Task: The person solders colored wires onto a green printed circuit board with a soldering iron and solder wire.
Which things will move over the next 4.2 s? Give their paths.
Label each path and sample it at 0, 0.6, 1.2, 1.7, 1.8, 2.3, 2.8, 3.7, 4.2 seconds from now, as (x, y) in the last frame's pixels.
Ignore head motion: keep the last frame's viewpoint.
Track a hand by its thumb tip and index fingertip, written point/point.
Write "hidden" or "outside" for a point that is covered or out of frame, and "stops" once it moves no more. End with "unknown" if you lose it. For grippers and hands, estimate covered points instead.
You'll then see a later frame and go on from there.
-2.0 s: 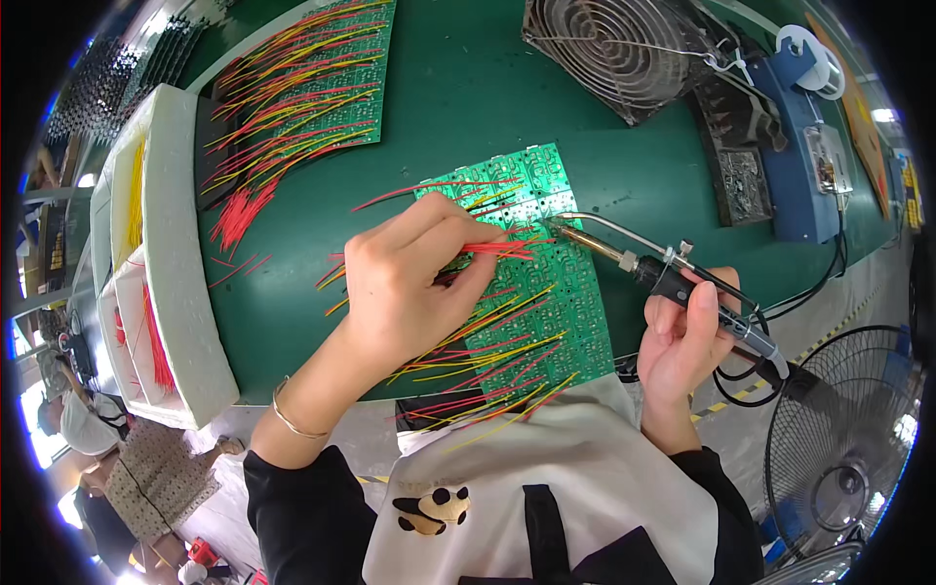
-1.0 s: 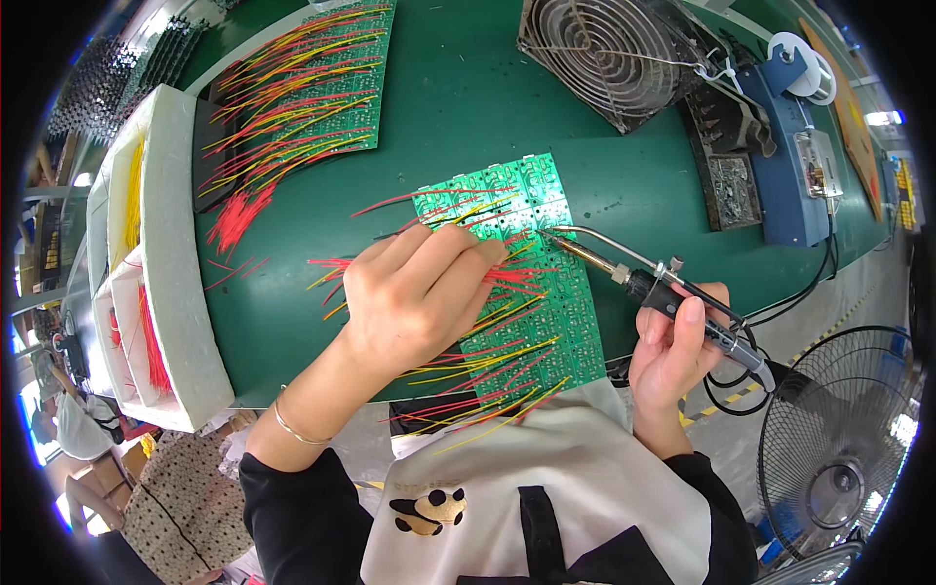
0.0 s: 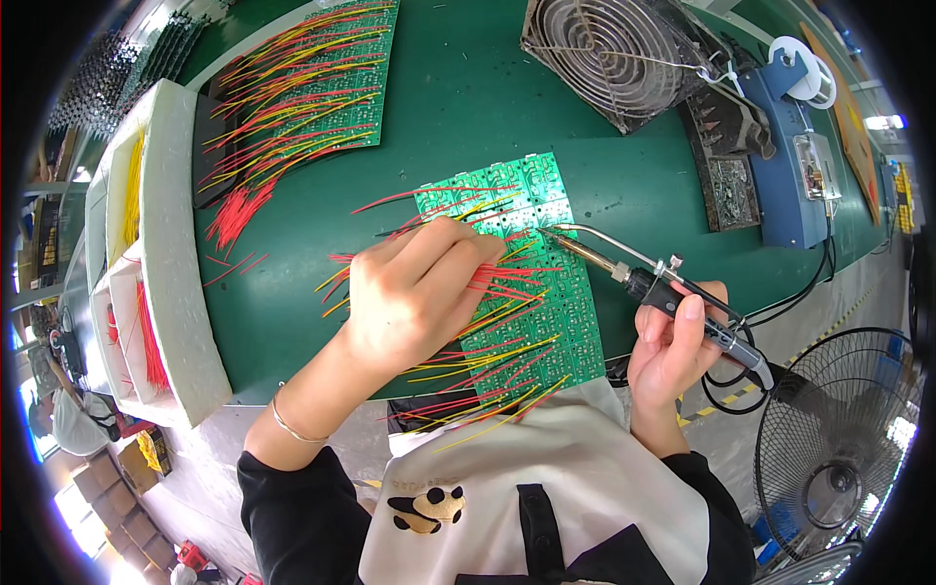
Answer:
soldering iron with solder feed tube: (657, 292) (655, 293) (655, 291) (660, 289) (665, 287) (684, 285) (702, 298) (698, 288) (691, 297)
bunch of red wires: (491, 273) (491, 275) (493, 274) (491, 273) (491, 272) (441, 270) (426, 309) (493, 269) (488, 284)
left hand: (477, 255)/(484, 248) (478, 252)/(484, 248) (480, 252)/(486, 247) (480, 252)/(486, 247) (480, 252)/(487, 244) (437, 265)/(445, 248) (421, 312)/(431, 301) (477, 270)/(498, 248) (470, 279)/(497, 259)
right hand: (698, 299)/(675, 287) (697, 298)/(675, 290) (700, 291)/(674, 282) (702, 292)/(679, 285) (707, 292)/(680, 282) (730, 295)/(697, 284) (739, 311)/(716, 301) (731, 296)/(711, 288) (725, 306)/(706, 294)

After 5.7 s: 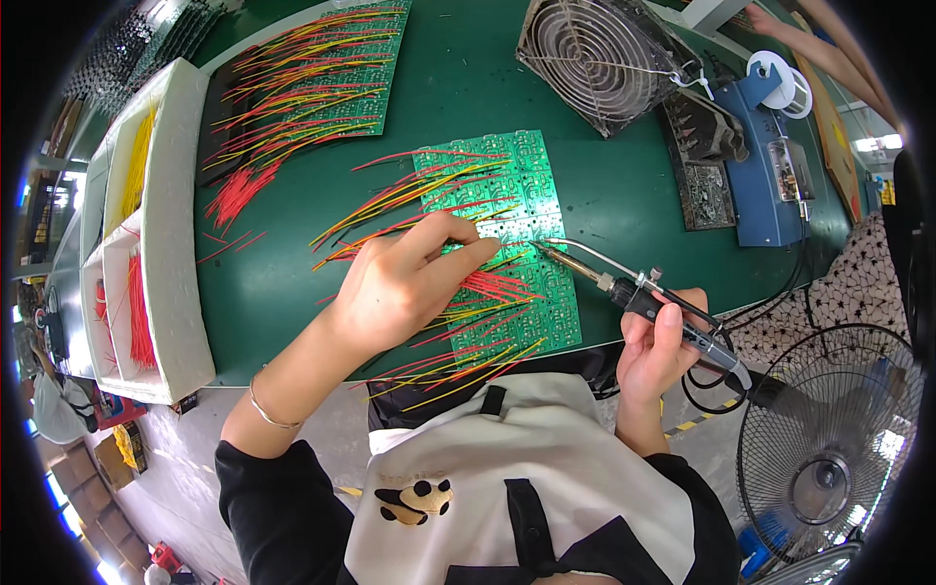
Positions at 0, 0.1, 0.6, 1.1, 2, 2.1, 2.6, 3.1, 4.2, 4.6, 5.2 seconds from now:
soldering iron with solder feed tube: (641, 301) (640, 300) (639, 300) (639, 300) (653, 299) (653, 298) (643, 296) (646, 301) (647, 302) (651, 297) (666, 295)
bunch of red wires: (487, 285) (487, 284) (487, 282) (488, 281) (490, 277) (490, 276) (490, 276) (490, 276) (490, 278) (490, 278) (508, 319)
right hand: (672, 305)/(656, 298) (673, 304)/(657, 297) (670, 304)/(656, 295) (671, 303)/(655, 293) (692, 302)/(667, 293) (689, 303)/(668, 294) (679, 297)/(657, 294) (679, 306)/(665, 295) (686, 305)/(663, 295) (691, 301)/(667, 290) (702, 300)/(682, 293)

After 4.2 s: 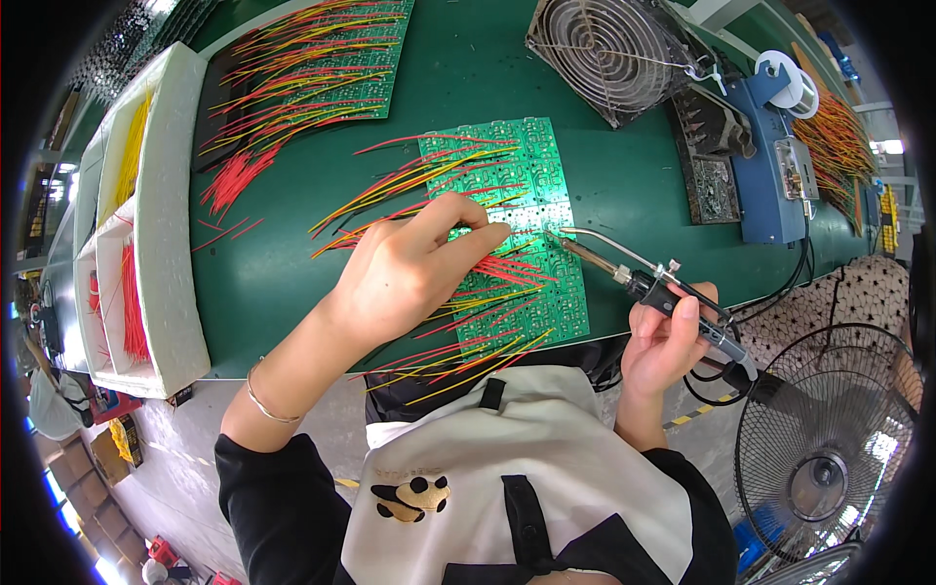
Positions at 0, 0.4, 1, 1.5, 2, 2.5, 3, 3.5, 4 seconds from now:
soldering iron with solder feed tube: (655, 294) (659, 289) (673, 288) (679, 280) (670, 287) (664, 289) (648, 290) stops
green circuit board with wires: (505, 231) (505, 231) (505, 232) (505, 191) stops
bunch of red wires: (497, 266) (498, 266) (515, 309) (494, 243) (494, 253) (501, 271) (503, 266) stops
left hand: (447, 254)/(491, 232) (448, 253)/(491, 231) (496, 305)/(502, 276) (485, 234)/(489, 214) (469, 249)/(502, 226) (455, 260)/(499, 234) (450, 262)/(497, 234) (451, 259)/(501, 233) (455, 257)/(502, 231)
right hand: (694, 298)/(671, 287) (699, 295)/(675, 283) (709, 294)/(689, 286) (715, 287)/(697, 281) (701, 294)/(684, 290) (699, 301)/(686, 290) (684, 295)/(669, 287) stops

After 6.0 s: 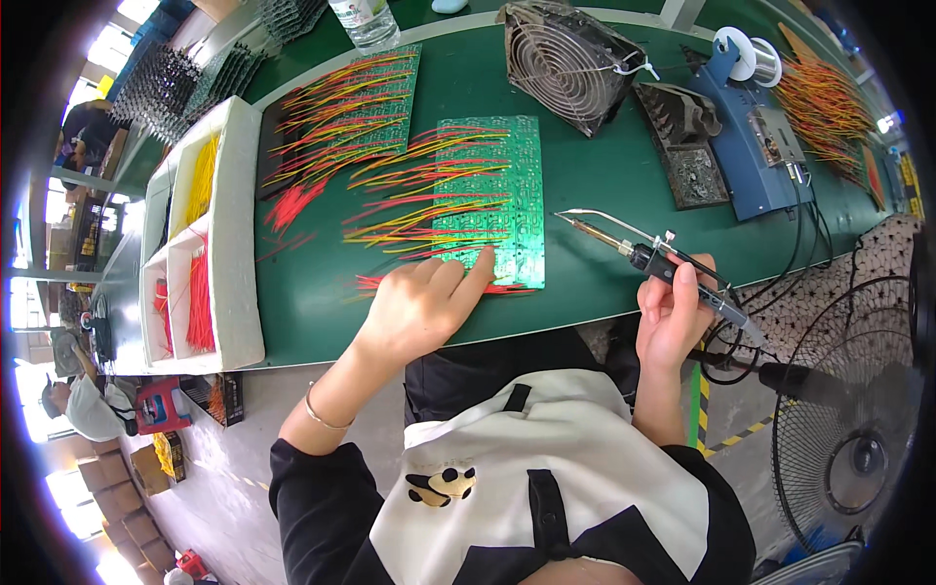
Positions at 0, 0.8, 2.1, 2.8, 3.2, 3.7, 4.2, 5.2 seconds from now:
soldering iron with solder feed tube: (654, 263) (655, 264) (650, 273) (635, 294) (632, 291) (631, 292) (646, 286) (670, 263)
bunch of red wires: (490, 290) (511, 267) (489, 281) (487, 289) (488, 288) (489, 287) (489, 286) (233, 300)
left hand: (457, 289)/(481, 256) (483, 268)/(486, 263) (462, 281)/(483, 254) (458, 286)/(481, 259) (454, 287)/(481, 260) (452, 286)/(479, 259) (457, 285)/(481, 258) (229, 313)/(230, 293)
right hand: (690, 263)/(671, 263) (690, 266)/(670, 265) (685, 275)/(669, 272) (663, 292)/(657, 291) (662, 293)/(654, 289) (659, 289)/(654, 288) (678, 286)/(665, 283) (700, 263)/(683, 265)

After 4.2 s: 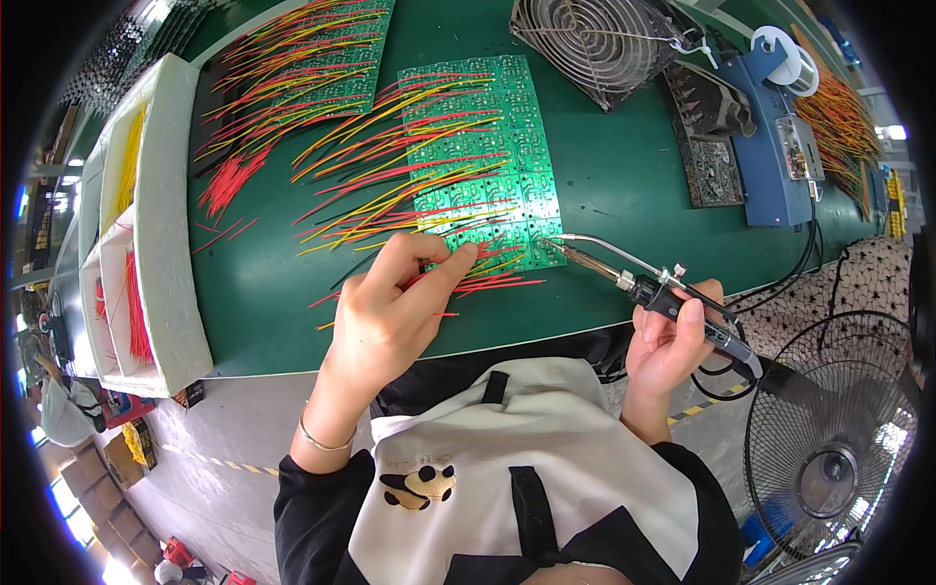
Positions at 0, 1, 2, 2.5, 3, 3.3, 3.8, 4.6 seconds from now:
soldering iron with solder feed tube: (657, 297) (678, 266) (670, 266) (668, 262) (671, 265) (671, 265) (684, 260) (644, 224)
green circuit board with wires: (484, 165) (484, 165) (484, 165) (484, 165) (484, 165) (484, 165) (485, 188) (503, 233)
bunch of red wires: (472, 285) (164, 323) (253, 163) (237, 185) (197, 194) (223, 140) (478, 99) (497, 168)
left hand: (431, 281)/(464, 252) (162, 339)/(159, 315) (250, 195)/(243, 187) (225, 201)/(221, 194) (186, 204)/(187, 207) (219, 159)/(223, 154) (462, 105)/(459, 98) (471, 169)/(479, 160)
right hand: (696, 305)/(676, 294) (710, 270)/(691, 270) (704, 272)/(684, 270) (702, 272)/(686, 272) (703, 272)/(685, 272) (706, 274)/(689, 270) (719, 271)/(697, 266) (672, 223)/(664, 237)

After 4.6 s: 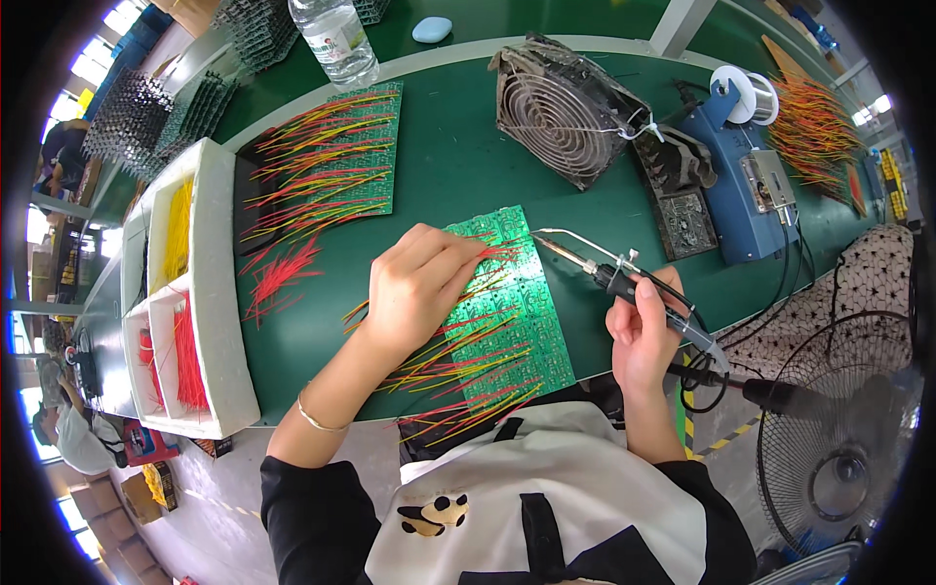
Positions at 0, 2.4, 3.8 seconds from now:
soldering iron with solder feed tube: (619, 284) (611, 289) (625, 329)
bunch of red wires: (493, 253) (495, 255) (502, 283)
left hand: (473, 255)/(478, 248) (467, 262)/(475, 250) (474, 302)/(486, 281)
right hand: (642, 279)/(638, 292) (640, 287)/(635, 296) (652, 335)/(650, 333)

